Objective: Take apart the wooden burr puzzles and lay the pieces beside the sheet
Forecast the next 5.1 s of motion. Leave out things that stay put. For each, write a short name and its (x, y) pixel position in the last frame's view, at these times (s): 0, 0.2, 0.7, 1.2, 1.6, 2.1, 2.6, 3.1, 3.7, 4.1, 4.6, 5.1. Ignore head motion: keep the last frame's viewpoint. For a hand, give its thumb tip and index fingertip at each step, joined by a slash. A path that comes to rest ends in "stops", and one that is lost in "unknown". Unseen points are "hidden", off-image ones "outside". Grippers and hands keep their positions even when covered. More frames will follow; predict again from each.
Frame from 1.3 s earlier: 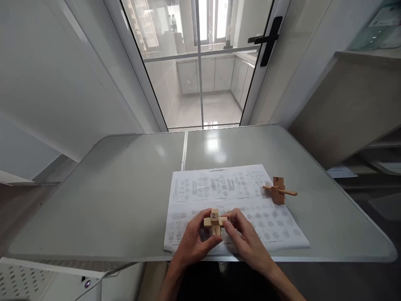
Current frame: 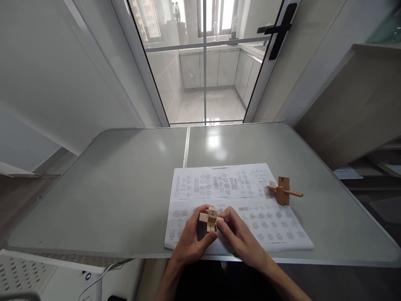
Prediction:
light wooden notched puzzle block: (212, 221) (212, 221) (210, 221) (205, 218) (205, 219) (203, 218) (203, 216) (203, 213) (213, 220) (217, 223) (219, 226) (219, 226)
light wooden notched puzzle block: hidden hidden hidden hidden hidden (205, 217) (207, 219) (227, 205) (222, 204) stops
light wooden notched puzzle block: hidden hidden hidden hidden hidden (213, 220) (215, 220) (205, 210) (212, 213) (216, 215) stops
left hand: (218, 231)/(214, 210) (218, 232)/(214, 210) (215, 232)/(213, 216) (201, 219)/(211, 218) (203, 218)/(209, 220) (202, 218)/(212, 220) (204, 218)/(216, 218) (206, 214)/(207, 204) (223, 231)/(212, 205) (227, 238)/(216, 207) (228, 239)/(219, 210) (229, 241)/(219, 210)
right hand: (219, 220)/(221, 228) (219, 221)/(218, 226) (219, 224)/(216, 225) (214, 226)/(210, 220) (215, 226)/(209, 220) (208, 240)/(210, 201) (210, 228)/(204, 206) (225, 215)/(226, 194) (230, 214)/(227, 206) (226, 216)/(222, 211) (229, 216)/(224, 215) (228, 219)/(222, 215)

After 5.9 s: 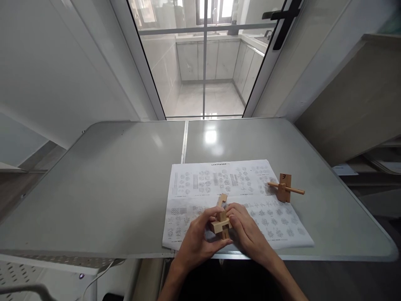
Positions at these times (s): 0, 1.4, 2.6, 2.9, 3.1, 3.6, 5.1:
light wooden notched puzzle block: (224, 227) (209, 208) (225, 207) (189, 189) (170, 179) (156, 184) (156, 184)
light wooden notched puzzle block: (221, 202) (221, 202) (225, 203) (189, 187) (182, 185) (160, 180) (160, 180)
light wooden notched puzzle block: (221, 225) (230, 215) hidden hidden hidden hidden (163, 177)
brown wooden puzzle slat with side notch: (286, 188) hidden hidden hidden hidden hidden (265, 186)
brown wooden slotted puzzle slat: (284, 186) hidden hidden hidden hidden hidden (268, 182)
left hand: (231, 244)/(224, 213) (210, 212)/(209, 188) (226, 206)/(229, 192) (191, 188)/(185, 173) (173, 179)/(166, 169) (172, 178)/(160, 166) (217, 225)/(224, 222)
right hand: (231, 216)/(224, 228) (239, 206)/(234, 202) (242, 205)/(239, 197) (240, 206)/(237, 198) (240, 206)/(237, 199) (243, 206)/(239, 200) (271, 190)/(263, 198)

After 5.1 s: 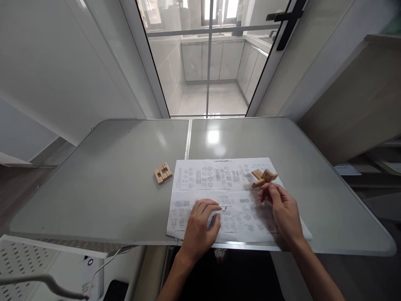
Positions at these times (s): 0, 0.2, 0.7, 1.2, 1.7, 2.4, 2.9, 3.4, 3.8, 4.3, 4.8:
brown wooden puzzle slat with side notch: (264, 180) (246, 195) (227, 213) (223, 217) (224, 217) (225, 218) (226, 219) (227, 220) (227, 221) (226, 217) (222, 216)
brown wooden puzzle slat with cross slot: (259, 175) (239, 189) (220, 211) (219, 212) (221, 211) (222, 210) (223, 210) (226, 211) (237, 209) (231, 192) (225, 196)
brown wooden slotted puzzle slat: (268, 176) (248, 191) (228, 210) (222, 211) (223, 210) (224, 212) (225, 212) (225, 211) (226, 211) (227, 210) (219, 207)
left hand: (218, 215)/(225, 212) (217, 215)/(222, 207) (228, 234)/(222, 197) (232, 239)/(221, 197) (234, 240)/(222, 198) (233, 242)/(223, 199) (234, 243)/(218, 196) (232, 243)/(221, 199) (233, 243)/(222, 200) (234, 242)/(222, 198) (232, 236)/(215, 196)
right hand: (270, 184)/(262, 191) (256, 194)/(253, 210) (235, 209)/(240, 231) (232, 207)/(227, 213) (232, 206)/(227, 208) (232, 206)/(227, 208) (236, 206)/(230, 206) (240, 207)/(233, 207) (247, 207)/(240, 206) (238, 199)/(236, 193) (233, 202)/(230, 197)

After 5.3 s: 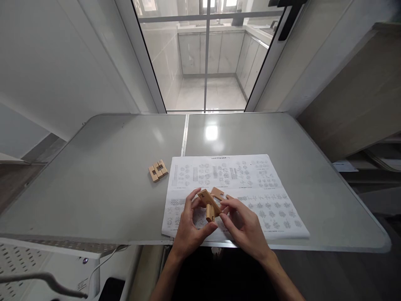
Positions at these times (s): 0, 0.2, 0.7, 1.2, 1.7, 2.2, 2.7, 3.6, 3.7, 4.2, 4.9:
brown wooden puzzle slat with side notch: (210, 212) (212, 215) (216, 218) (216, 220) (216, 221) (215, 220) (213, 231) (230, 300) (230, 300) (201, 233) (209, 204)
brown wooden slotted puzzle slat: (210, 202) (211, 204) (215, 203) (216, 204) (217, 203) (218, 203) (217, 223) outside outside (250, 228) (228, 191)
left hand: (219, 224)/(201, 189) (221, 229)/(202, 189) (227, 242)/(208, 191) (226, 245)/(209, 191) (226, 247)/(209, 193) (224, 244)/(210, 193) (217, 235)/(220, 244) outside outside (201, 242)/(196, 258) (212, 206)/(205, 190)
right hand: (222, 214)/(219, 206) (219, 219)/(215, 212) (221, 216)/(221, 219) (221, 216)/(222, 221) (221, 215)/(225, 221) (222, 215)/(223, 219) (228, 232)/(228, 235) outside outside (247, 231)/(250, 247) (227, 190)/(229, 193)

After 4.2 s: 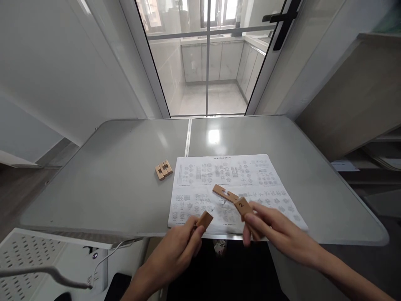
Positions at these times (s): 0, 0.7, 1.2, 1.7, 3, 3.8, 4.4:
brown wooden puzzle slat with side notch: (204, 222) (211, 199) (213, 201) hidden (174, 203) (164, 200) (164, 200)
brown wooden puzzle slat with cross slot: (226, 194) (226, 194) (226, 194) (236, 198) (177, 192) (168, 191) (168, 191)
brown wooden slotted puzzle slat: (247, 215) (229, 186) (231, 188) (242, 194) (178, 185) (171, 183) (171, 183)
left hand: (204, 228)/(200, 243) (214, 200)/(208, 186) (214, 198)/(210, 188) (247, 204)/(243, 187) (182, 195)/(176, 178) (208, 207)/(207, 214) (202, 203)/(201, 211)
right hand: (244, 216)/(248, 232) (228, 185)/(230, 189) (237, 191)/(233, 190) (253, 194)/(248, 193) (253, 194)/(248, 195) (245, 203)/(241, 205) (245, 202)/(239, 205)

